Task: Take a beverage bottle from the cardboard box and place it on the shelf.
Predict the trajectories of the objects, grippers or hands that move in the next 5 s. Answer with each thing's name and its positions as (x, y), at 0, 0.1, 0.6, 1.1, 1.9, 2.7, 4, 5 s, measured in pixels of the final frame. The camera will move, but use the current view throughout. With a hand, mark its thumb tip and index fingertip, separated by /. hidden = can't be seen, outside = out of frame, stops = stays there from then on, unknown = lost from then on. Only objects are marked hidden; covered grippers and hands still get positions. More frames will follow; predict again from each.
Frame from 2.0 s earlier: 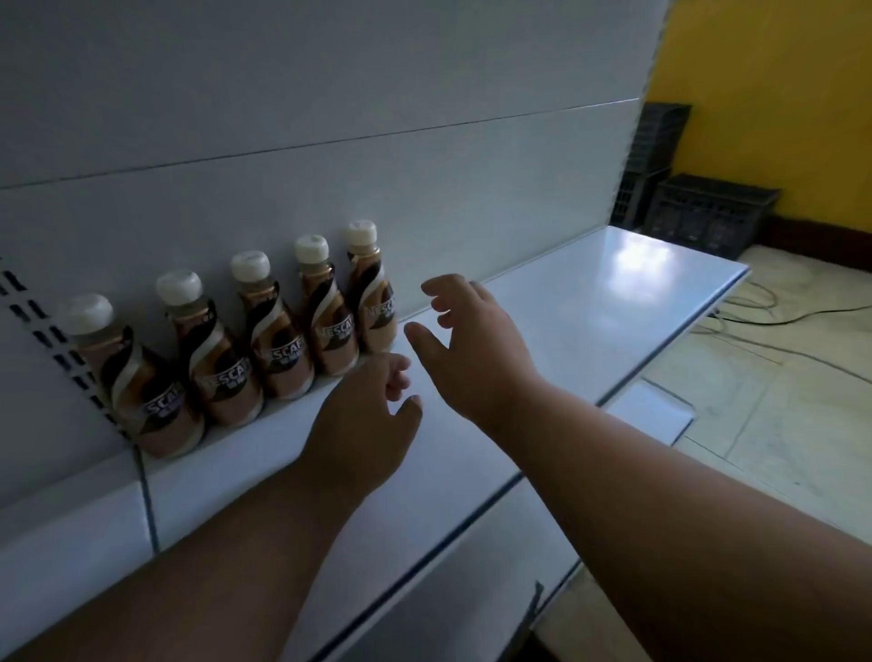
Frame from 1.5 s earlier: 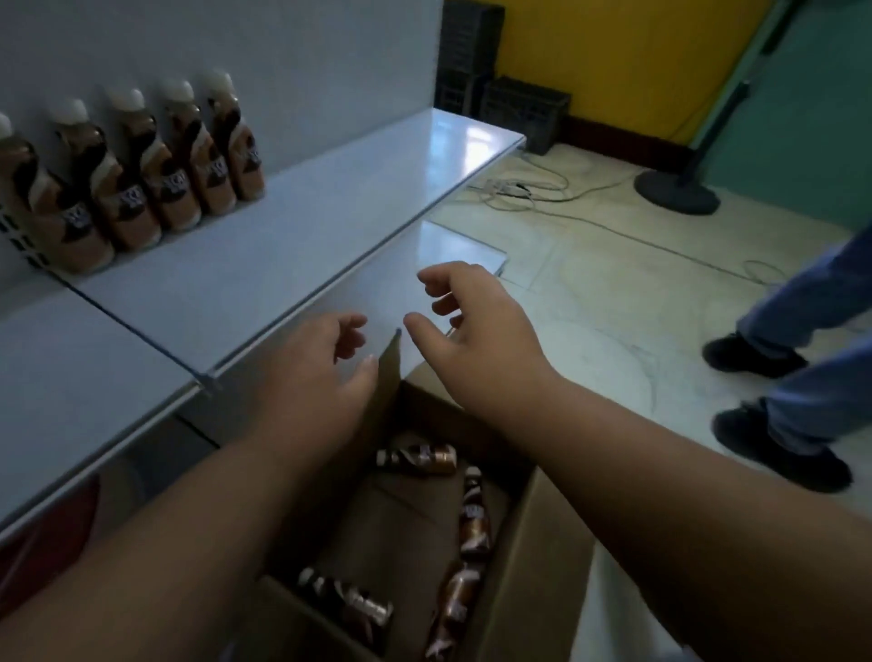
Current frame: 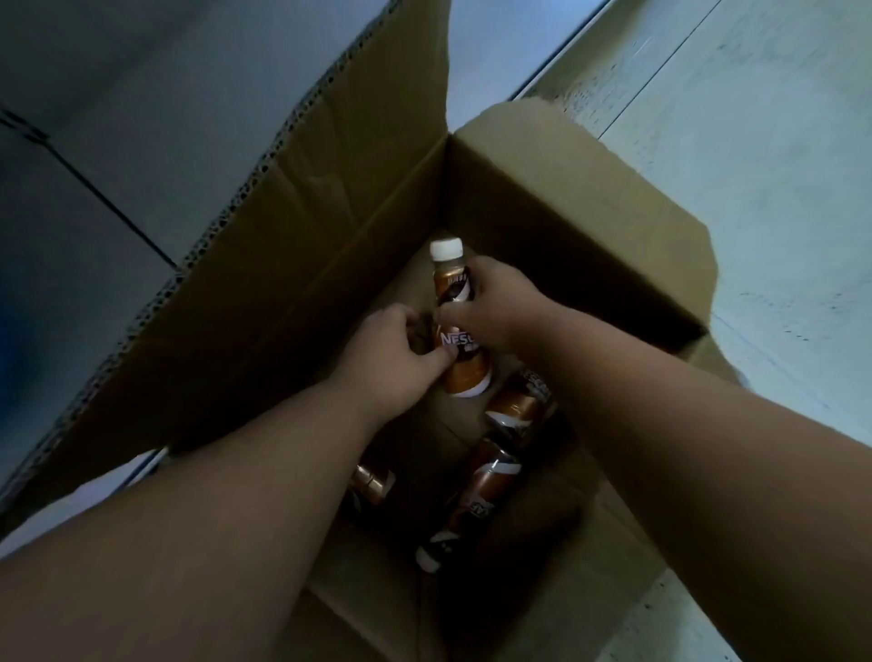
Nescafe coffee bottle: (459, 322) (468, 306) hidden hidden hidden hidden hidden hidden
Nescafe coffee bottle: (368, 482) (368, 482) (368, 482) hidden hidden hidden (341, 518) hidden
left hand: (456, 349)/(426, 315) (484, 350)/(447, 328) unknown
right hand: (436, 312)/(446, 283) (445, 289)/(455, 268) unknown

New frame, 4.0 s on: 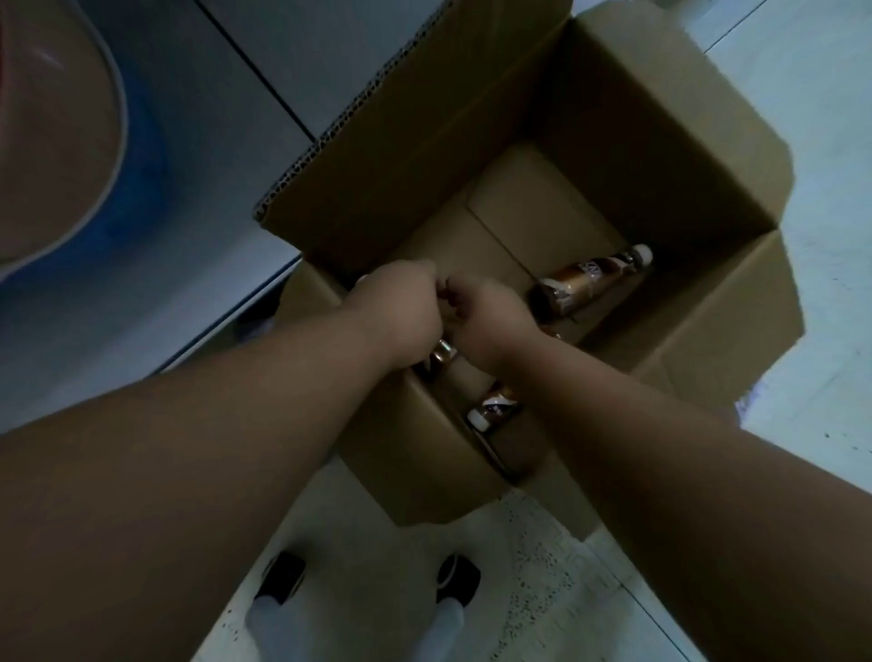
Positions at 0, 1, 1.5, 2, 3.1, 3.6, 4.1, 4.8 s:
Nescafe coffee bottle: (589, 281) (589, 281) (589, 281) (589, 281) (589, 281) (589, 281) (581, 278) (719, 14)
left hand: (429, 314)/(440, 287) outside unknown

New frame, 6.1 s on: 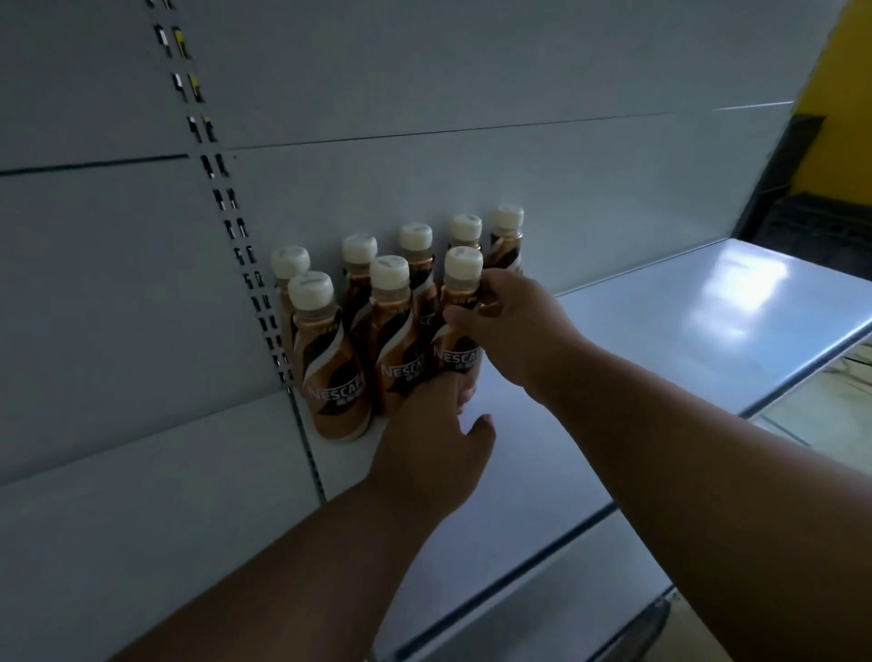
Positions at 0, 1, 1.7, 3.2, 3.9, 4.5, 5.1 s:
Nescafe coffee bottle: outside outside outside (602, 485) (504, 308) (510, 289) (480, 291)
left hand: (486, 418)/(477, 405) outside outside (649, 581)/(561, 498) (520, 401)/(495, 345) (476, 411)/(481, 380) (354, 402)/(309, 384)
right hand: (447, 311)/(451, 299) outside outside (579, 451)/(589, 426) (493, 303)/(496, 284) (482, 358)/(490, 347) (313, 285)/(319, 259)

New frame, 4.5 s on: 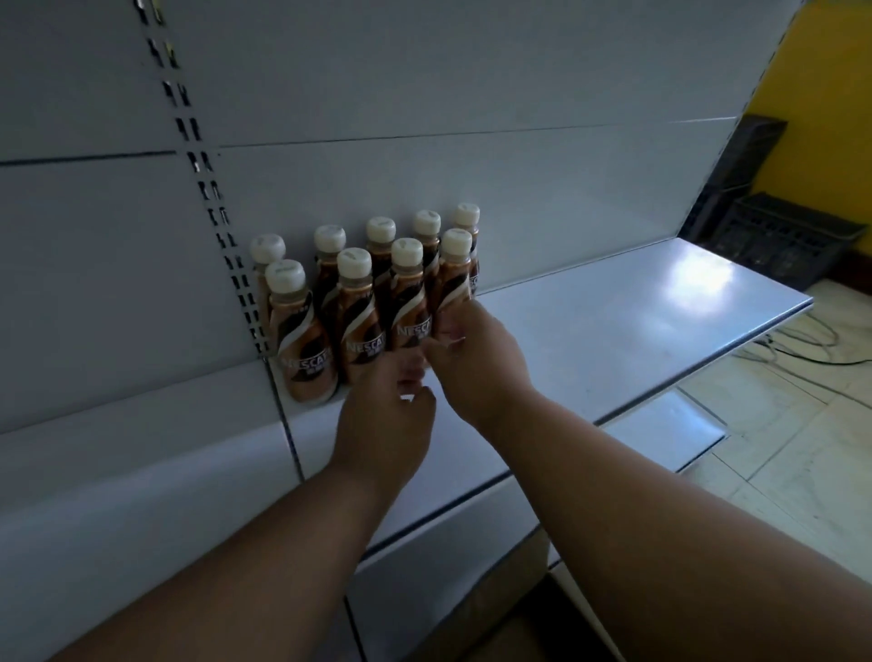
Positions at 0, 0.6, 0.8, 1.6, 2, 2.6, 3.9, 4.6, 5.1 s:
Nescafe coffee bottle: (300, 336) (295, 329) (298, 336) (289, 341) (295, 341) (292, 338) (308, 358) stops
Nescafe coffee bottle: (360, 317) (360, 317) (360, 317) (360, 317) (360, 317) (360, 317) (359, 320) (357, 322) (358, 339)
left hand: (423, 383)/(429, 358) (320, 373)/(281, 356) (316, 364)/(293, 343) (283, 294)/(266, 286) (279, 290)/(278, 280) (287, 332)/(273, 307) (359, 250)/(350, 225) (362, 260)/(354, 248) (416, 256)/(415, 232)
right hand: (430, 340)/(437, 331) (285, 274)/(291, 250) (268, 281)/(277, 259) (268, 288)/(289, 264) (295, 338)/(310, 323) (294, 379)/(318, 371) (363, 352)/(374, 346) (356, 352)/(375, 346) (410, 346)/(417, 335)

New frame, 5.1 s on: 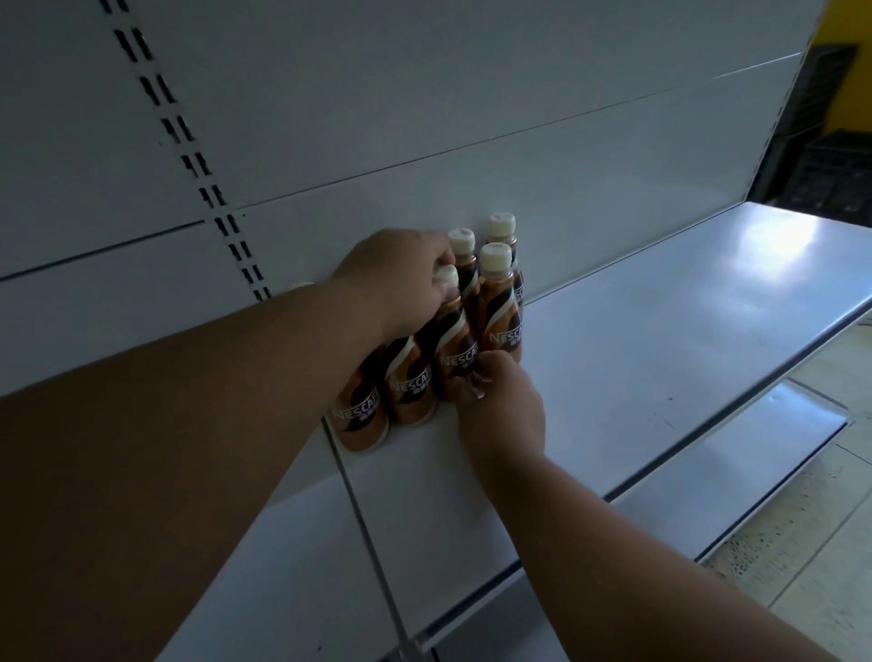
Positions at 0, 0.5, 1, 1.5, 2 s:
left hand: (455, 280)/(450, 255) (461, 276)/(448, 252) (509, 261)/(501, 240) (498, 259)/(491, 244) (509, 197)/(506, 185)
right hand: (462, 375)/(467, 361) (480, 367)/(480, 366) (499, 348)/(515, 335) (494, 351)/(512, 334) (535, 308)/(506, 317)

